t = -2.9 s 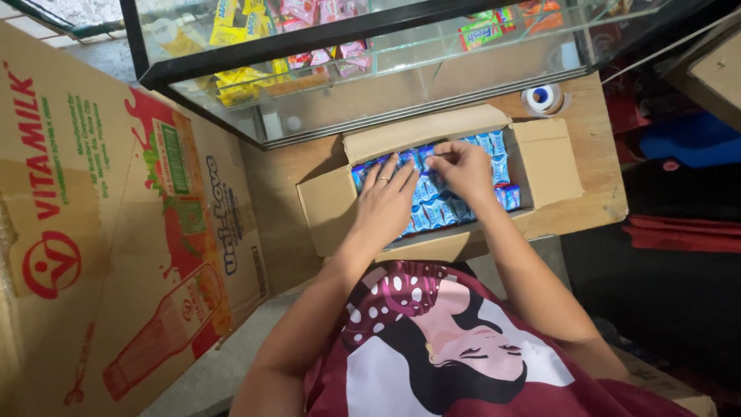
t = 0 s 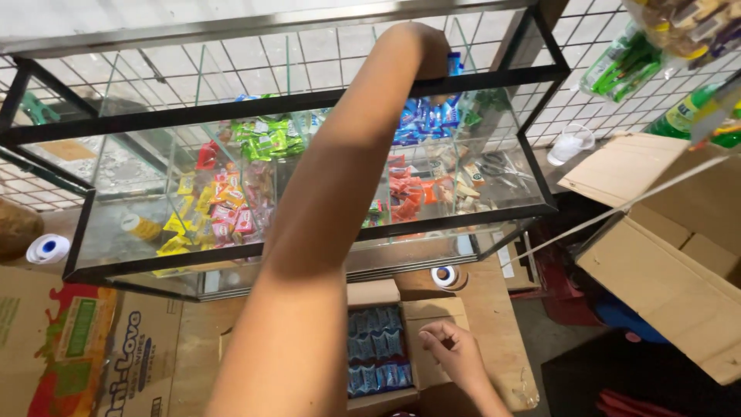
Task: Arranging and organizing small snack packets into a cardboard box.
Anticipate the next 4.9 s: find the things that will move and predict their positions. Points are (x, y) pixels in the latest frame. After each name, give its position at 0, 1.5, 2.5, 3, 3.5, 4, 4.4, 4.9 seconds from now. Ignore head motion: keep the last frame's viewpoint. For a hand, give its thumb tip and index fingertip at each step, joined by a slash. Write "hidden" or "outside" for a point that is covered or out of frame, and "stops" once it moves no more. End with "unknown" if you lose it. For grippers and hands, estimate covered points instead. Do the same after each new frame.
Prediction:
bunch of blue candy packets: (431, 102) hidden outside outside outside outside outside outside
blue candy packet: hidden hidden outside (319, 339) (313, 335) (298, 341) stops
right hand: (424, 335)/(422, 335) (430, 328)/(425, 329) outside (323, 348)/(327, 337) (317, 342)/(326, 330) (276, 409)/(288, 396) outside/(297, 412) (334, 371)/(335, 363)

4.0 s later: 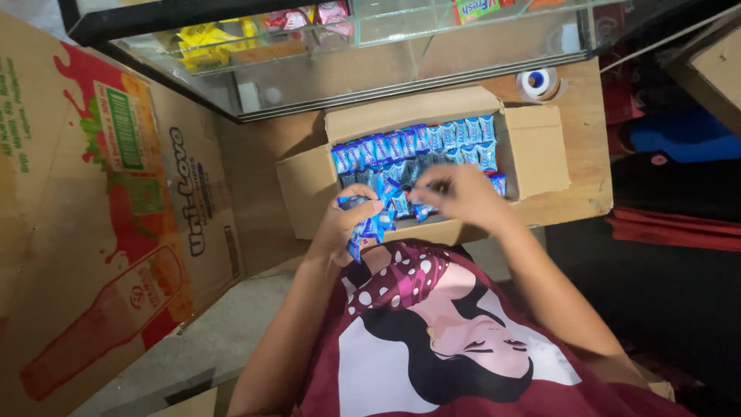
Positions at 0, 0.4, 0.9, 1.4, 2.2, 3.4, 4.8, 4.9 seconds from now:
bunch of blue candy packets: (368, 225) (369, 224) (374, 220) (378, 213) (389, 204) (411, 199) (403, 205) (402, 205)
blue candy packet: hidden hidden (452, 169) (439, 145) (434, 136) (427, 134) stops
blue candy packet: hidden hidden hidden hidden hidden (435, 178) (442, 137) (441, 136)
left hand: (378, 205)/(374, 200) (380, 207)/(376, 201) (384, 203)/(380, 198) (385, 197)/(380, 192) (404, 187)/(400, 181) (424, 178)/(423, 173) (414, 181)/(411, 177) (415, 183)/(412, 178)
right hand: (415, 197)/(420, 189) (417, 217)/(425, 206) (465, 166)/(467, 158) (451, 146)/(443, 135) (441, 144)/(443, 131) (449, 180)/(440, 168) (451, 135)/(452, 131) (451, 131)/(451, 127)

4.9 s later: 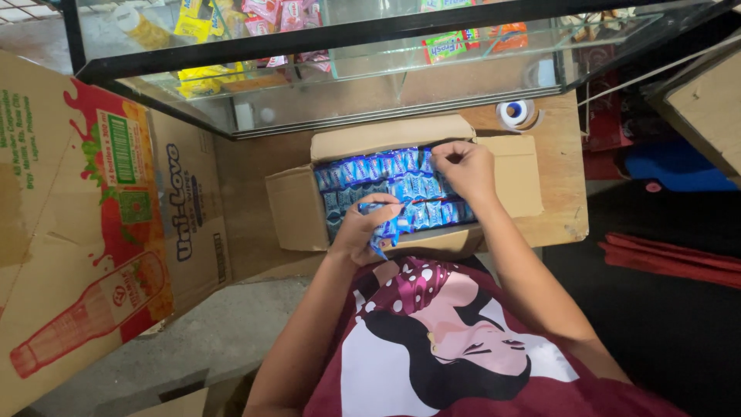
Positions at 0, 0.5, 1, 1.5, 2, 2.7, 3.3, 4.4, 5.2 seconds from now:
bunch of blue candy packets: (387, 227) (388, 227) (400, 221) (398, 221) (395, 216) (409, 215) (409, 216) (406, 198) (410, 216)
blue candy packet: hidden hidden (418, 191) (440, 156) stops
blue candy packet: hidden hidden hidden hidden hidden (443, 178) (454, 156) stops
blue candy packet: hidden hidden hidden hidden hidden hidden hidden (434, 203) (468, 156)
left hand: (397, 207)/(395, 202) (404, 208)/(403, 202) (410, 206)/(412, 200) (405, 200)/(406, 198) (401, 193)/(400, 190) (417, 191)/(421, 184) (421, 195)/(419, 189) (408, 172)/(408, 170) (419, 196)/(414, 194)
right hand: (435, 157)/(436, 153) (430, 156)/(428, 148) (432, 191)/(426, 183) (445, 160)/(447, 151) (439, 161)/(443, 156) (447, 181)/(443, 170) (460, 166)/(462, 151) (450, 206)/(448, 202) (474, 174)/(466, 164)

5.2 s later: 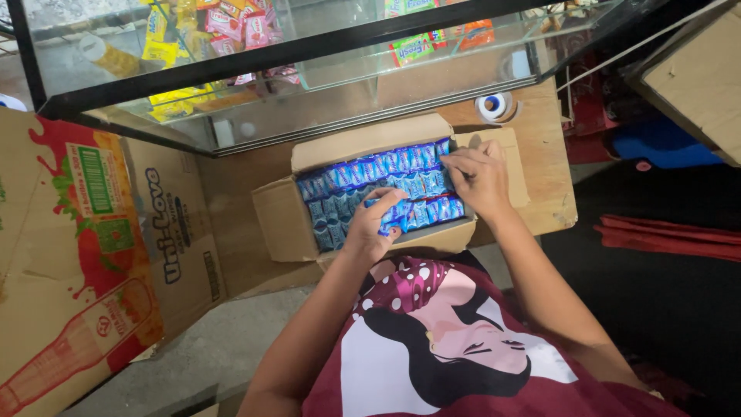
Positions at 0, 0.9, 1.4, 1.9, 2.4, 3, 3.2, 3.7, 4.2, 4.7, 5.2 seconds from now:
bunch of blue candy packets: (393, 215) (363, 230) (301, 269) (309, 266) (329, 252) (341, 255) (339, 256) (312, 255) (327, 244) (346, 240) (348, 241)
blue candy packet: hidden (377, 211) (329, 208) (326, 212) (307, 216) (307, 216) (307, 216) (307, 216) hidden hidden hidden
blue candy packet: hidden hidden hidden hidden (331, 239) (345, 216) (340, 213) (334, 206) (323, 207) hidden hidden
left hand: (399, 195)/(394, 193) (358, 208)/(360, 207) (291, 248)/(296, 245) (295, 247)/(300, 243) (322, 228)/(326, 225) (341, 233)/(344, 227) (337, 233)/(338, 228) (285, 233)/(303, 231) (301, 220)/(323, 216) (332, 212)/(344, 213) (333, 213)/(350, 217)
right hand: (452, 168)/(443, 159) (389, 210)/(387, 206) (343, 215)/(341, 209) (335, 221)/(336, 210) (345, 242)/(331, 236) (358, 213)/(355, 200) (350, 206)/(346, 194) (337, 203)/(333, 192) (340, 220)/(332, 215) (355, 207)/(352, 203) (369, 203)/(363, 199)

